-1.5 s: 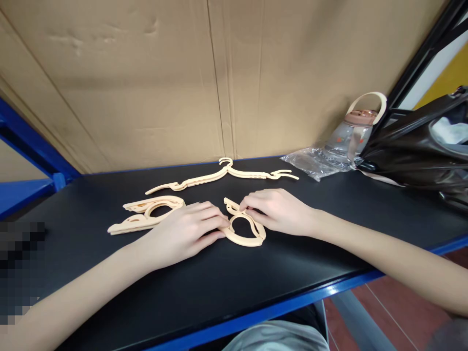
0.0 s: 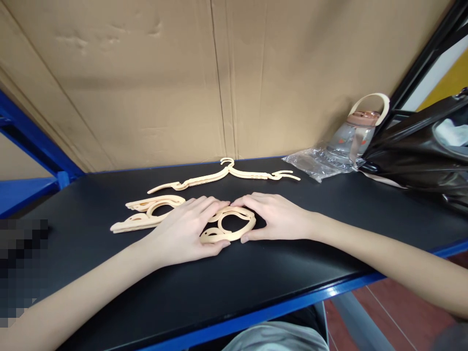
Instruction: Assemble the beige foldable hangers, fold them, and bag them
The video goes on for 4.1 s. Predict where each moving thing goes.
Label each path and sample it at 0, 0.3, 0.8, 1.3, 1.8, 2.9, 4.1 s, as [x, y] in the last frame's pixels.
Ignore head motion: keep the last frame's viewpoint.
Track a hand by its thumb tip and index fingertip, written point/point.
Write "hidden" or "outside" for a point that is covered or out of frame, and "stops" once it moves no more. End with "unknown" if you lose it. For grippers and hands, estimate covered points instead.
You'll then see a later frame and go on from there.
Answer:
beige foldable hanger: [228, 224] [228, 224] [204, 204] [176, 201] [167, 203] [178, 202] hidden
left hand: [225, 240]/[228, 209] [225, 240]/[229, 208] [206, 221]/[211, 188] [180, 211]/[187, 189] [172, 215]/[181, 197] [192, 213]/[195, 196] unknown
right hand: [241, 243]/[232, 211] [241, 242]/[233, 209] [238, 231]/[235, 203] [245, 208]/[246, 202] [245, 208]/[246, 207] [245, 210]/[246, 210] [246, 211]/[247, 211]

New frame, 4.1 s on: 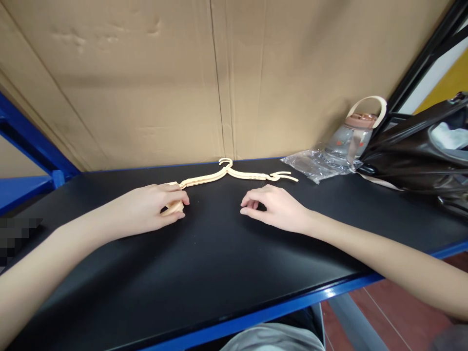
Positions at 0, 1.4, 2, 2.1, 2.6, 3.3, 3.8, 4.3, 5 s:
beige foldable hanger: hidden [169, 207] [159, 210] [159, 210] hidden hidden hidden hidden hidden
beige foldable hanger: [227, 169] [229, 167] [225, 161] [220, 172] [208, 201] [213, 218] [214, 219] [215, 219] [215, 213]
right hand: [243, 211]/[245, 212] [258, 178]/[254, 182] [256, 178]/[249, 181] [254, 182]/[248, 187] [251, 199]/[243, 215] [243, 227]/[242, 227] [248, 217]/[257, 209] [251, 213]/[253, 205] [248, 215]/[236, 205]

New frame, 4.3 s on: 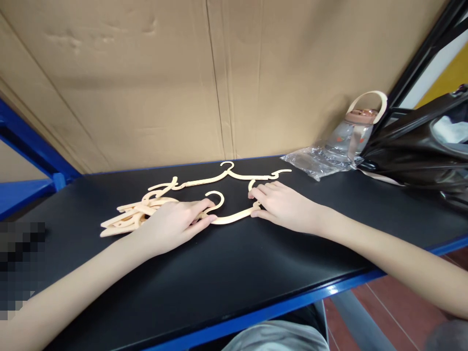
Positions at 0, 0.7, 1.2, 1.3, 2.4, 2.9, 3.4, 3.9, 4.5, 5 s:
beige foldable hanger: [215, 219] [215, 213] [246, 200] [246, 200] [258, 215] [258, 218] [255, 217] [255, 221] [255, 223] [254, 225]
left hand: [213, 215]/[212, 210] [211, 215]/[210, 212] [207, 213]/[206, 209] [205, 213]/[206, 209] [207, 214]/[214, 213] [208, 215]/[213, 214] [212, 215]/[211, 205] [220, 227]/[216, 217] [219, 224]/[219, 217] [216, 225]/[205, 225]
right hand: [252, 212]/[253, 204] [249, 215]/[236, 205] [282, 191]/[278, 199] [285, 192]/[279, 200] [282, 194]/[283, 201] [282, 193]/[282, 201] [281, 192]/[279, 201] [279, 192]/[276, 200] [281, 194]/[278, 201] [264, 204]/[273, 191]

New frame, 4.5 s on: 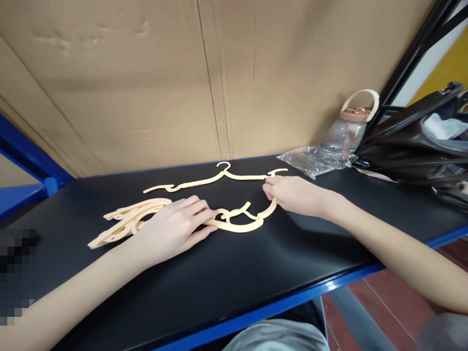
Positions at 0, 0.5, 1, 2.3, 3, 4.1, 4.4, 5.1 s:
beige foldable hanger: [252, 223] [251, 226] [248, 214] [249, 222] [229, 221] [180, 203] [177, 207] [152, 213]
left hand: [216, 225]/[216, 219] [213, 226]/[202, 227] [214, 228]/[205, 230] [206, 234]/[221, 235] [212, 231]/[223, 226] [194, 212]/[199, 188] [189, 215]/[190, 198] [160, 223]/[170, 203]
right hand: [278, 193]/[275, 201] [260, 204]/[270, 191] [252, 209]/[257, 198] [263, 217]/[263, 202] [258, 222]/[238, 222] [245, 220]/[236, 210] [245, 221]/[237, 211] [246, 222]/[239, 214]

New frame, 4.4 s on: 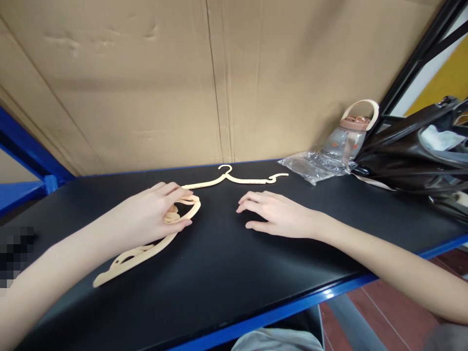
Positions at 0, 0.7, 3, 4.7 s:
beige foldable hanger: [179, 210] [154, 215] hidden hidden
stack of folded beige hangers: [143, 249] [143, 249] [149, 233] [141, 214]
left hand: [191, 218]/[192, 201] [162, 225]/[172, 205] [151, 246]/[180, 231] [140, 222]/[149, 207]
right hand: [247, 225]/[239, 215] [248, 226]/[240, 218] [252, 205]/[246, 198] [259, 201]/[256, 192]

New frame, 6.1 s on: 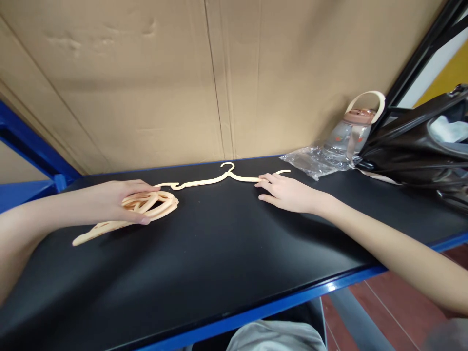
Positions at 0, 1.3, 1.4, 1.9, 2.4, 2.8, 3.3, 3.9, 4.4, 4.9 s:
beige foldable hanger: [229, 174] [229, 174] [229, 174] [229, 174] [229, 174] [229, 174] [229, 174] [229, 174] [229, 174] [241, 191]
stack of folded beige hangers: [143, 208] [143, 209] [142, 210] [149, 206] [145, 207] [145, 208] [144, 208] [148, 207] [148, 207] [128, 206]
left hand: [150, 214]/[159, 194] [144, 220]/[161, 191] [143, 219]/[160, 191] [146, 214]/[169, 190] [145, 216]/[163, 190] [149, 218]/[163, 189] [147, 220]/[164, 191] [148, 217]/[166, 193] [140, 219]/[169, 195] [129, 213]/[148, 190]
right hand: [260, 197]/[256, 189] [261, 197]/[256, 188] [260, 197]/[256, 188] [260, 198]/[256, 189] [261, 198]/[256, 189] [260, 198]/[256, 190] [260, 199]/[256, 189] [260, 198]/[256, 189] [260, 198]/[255, 188] [278, 189]/[275, 197]

